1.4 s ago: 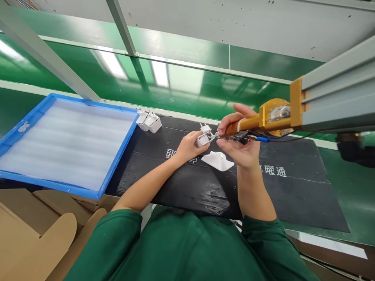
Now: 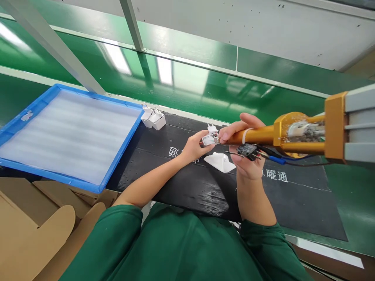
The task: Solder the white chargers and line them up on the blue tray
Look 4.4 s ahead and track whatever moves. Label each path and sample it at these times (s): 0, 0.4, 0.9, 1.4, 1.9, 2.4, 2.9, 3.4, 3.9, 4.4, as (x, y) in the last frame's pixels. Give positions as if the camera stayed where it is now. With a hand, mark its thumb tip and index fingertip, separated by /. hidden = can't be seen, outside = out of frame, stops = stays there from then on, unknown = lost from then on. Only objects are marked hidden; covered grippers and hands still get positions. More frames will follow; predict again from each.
gold and silver pneumatic dispenser: (334, 130) (316, 98) (313, 96) (312, 97) (312, 96) (312, 95) (311, 96) (310, 96) (306, 96) (305, 98)
white charger: (210, 138) (203, 135) (205, 137) (206, 139) (206, 139) (207, 138) (200, 138) (202, 138) (200, 141) (202, 142)
left hand: (214, 146)/(212, 136) (207, 137)/(204, 130) (209, 140)/(208, 131) (211, 143)/(209, 134) (211, 144)/(209, 134) (210, 145)/(210, 134) (207, 143)/(204, 137) (202, 142)/(208, 132) (205, 143)/(205, 138) (206, 148)/(203, 135)
right hand: (231, 157)/(230, 127) (237, 137)/(252, 106) (239, 136)/(256, 103) (241, 134)/(256, 103) (242, 134)/(258, 100) (244, 133)/(259, 100) (245, 133)/(258, 101) (245, 133)/(257, 102) (247, 132)/(257, 101) (247, 131)/(252, 109)

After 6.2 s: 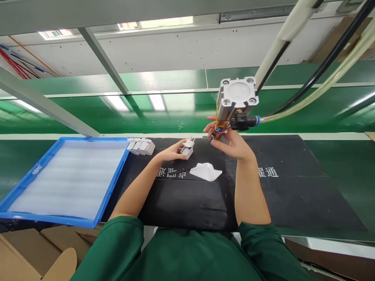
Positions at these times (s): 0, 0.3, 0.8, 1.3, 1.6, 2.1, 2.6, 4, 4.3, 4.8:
gold and silver pneumatic dispenser: (230, 108) (231, 107) (222, 112) (219, 116) (219, 117) (216, 123) (224, 127) (224, 108) stops
left hand: (188, 159)/(193, 142) (188, 142)/(189, 137) (197, 159)/(194, 150) (196, 154)/(193, 147) (197, 154)/(193, 148) (200, 157)/(196, 152) (202, 159)/(196, 152) (192, 156)/(187, 151) (192, 153)/(189, 149) (190, 153)/(193, 140)
right hand: (209, 141)/(206, 126) (205, 142)/(205, 125) (196, 151)/(196, 130) (186, 150)/(188, 127) (186, 148)/(187, 127) (180, 157)/(180, 133) (183, 161)/(185, 137) (196, 146)/(198, 121) stops

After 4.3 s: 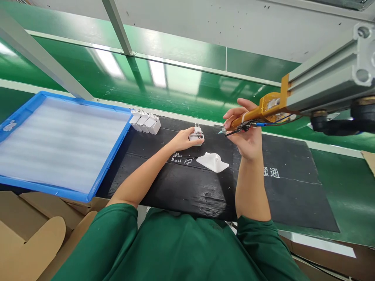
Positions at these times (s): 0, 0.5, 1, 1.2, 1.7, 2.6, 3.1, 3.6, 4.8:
gold and silver pneumatic dispenser: (288, 94) (287, 96) (283, 97) (283, 99) (281, 100) (283, 99) (283, 104) hidden hidden
white charger: (154, 125) (154, 125) (154, 125) (154, 125) (150, 126) (141, 128) (114, 113) (119, 115) (54, 100)
white charger: (145, 123) (145, 123) (145, 123) (145, 123) (145, 123) (126, 126) (104, 111) (109, 112) (44, 97)
white charger: (136, 121) (136, 121) (136, 121) (136, 121) (136, 121) (112, 123) (98, 108) (101, 112) (33, 96)
left hand: (202, 141)/(198, 136) (201, 140)/(205, 127) (203, 143)/(200, 132) (204, 142)/(200, 128) (184, 130)/(165, 104) (94, 112)/(135, 112) (121, 119)/(96, 100) (127, 120)/(97, 100) (65, 106)/(26, 91)
right hand: (226, 135)/(237, 105) (226, 134)/(237, 106) (225, 135)/(238, 104) (225, 135)/(238, 104) (226, 134)/(241, 102) (228, 134)/(246, 102) (249, 124)/(257, 108) unknown

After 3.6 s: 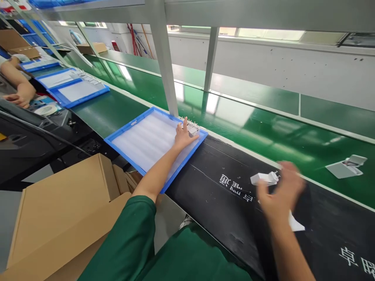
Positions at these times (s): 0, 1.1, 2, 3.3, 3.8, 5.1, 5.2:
white charger: (193, 131) (158, 112) stops
white charger: (188, 128) (154, 109) stops
white charger: (182, 126) (150, 108) stops
white charger: (264, 179) (264, 179) (264, 179) (264, 179) (262, 176) (217, 143) (216, 144)
white charger: (345, 168) (345, 168) (345, 168) (274, 154) (272, 182) stops
left hand: (196, 136)/(183, 118) (160, 117)/(147, 104) unknown

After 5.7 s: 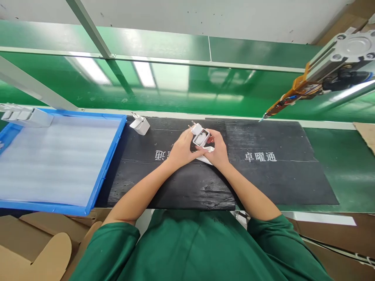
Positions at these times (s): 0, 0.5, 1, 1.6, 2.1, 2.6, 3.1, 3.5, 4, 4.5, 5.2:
gold and silver pneumatic dispenser: (309, 80) (309, 80) (283, 72) (247, 84) (242, 87) (243, 113) (255, 100) (267, 72) (269, 73) stops
white charger: (200, 137) (191, 133) (188, 132) (186, 130) (186, 132) (189, 135) (182, 130) (184, 135) (183, 135) (185, 135) (186, 137)
left hand: (206, 149)/(200, 130) (191, 138)/(189, 126) (191, 140)/(192, 128) (194, 136)/(191, 124) (194, 137)/(192, 126) (200, 143)/(195, 133) (189, 134)/(187, 126) (187, 134)/(188, 130) (185, 143)/(184, 137) (188, 134)/(189, 126) (193, 140)/(191, 134)

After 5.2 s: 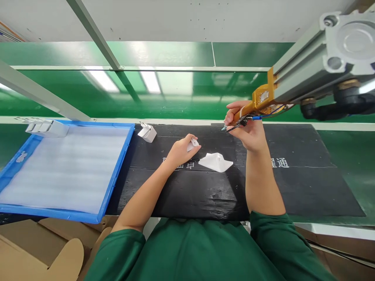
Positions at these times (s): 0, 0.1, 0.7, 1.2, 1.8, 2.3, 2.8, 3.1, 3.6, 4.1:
gold and silver pneumatic dispenser: (278, 88) (277, 88) (276, 90) (277, 87) (273, 88) (271, 88) (269, 87) (267, 89) (272, 92) (264, 101)
white charger: (147, 133) (147, 133) (147, 133) (147, 133) (139, 129) (151, 130) (91, 128) (94, 126) (85, 131) (59, 129)
white charger: (193, 144) (192, 144) (192, 145) (181, 136) (152, 131) (164, 130) (106, 128) (108, 126) (99, 130) (74, 130)
left hand: (199, 147)/(197, 141) (199, 147)/(196, 141) (199, 146)/(196, 142) (185, 138)/(180, 133) (157, 131)/(147, 123) (142, 116)/(154, 117) (115, 128)/(96, 119) (115, 128)/(95, 117) (109, 137)/(67, 129) (83, 133)/(78, 140)

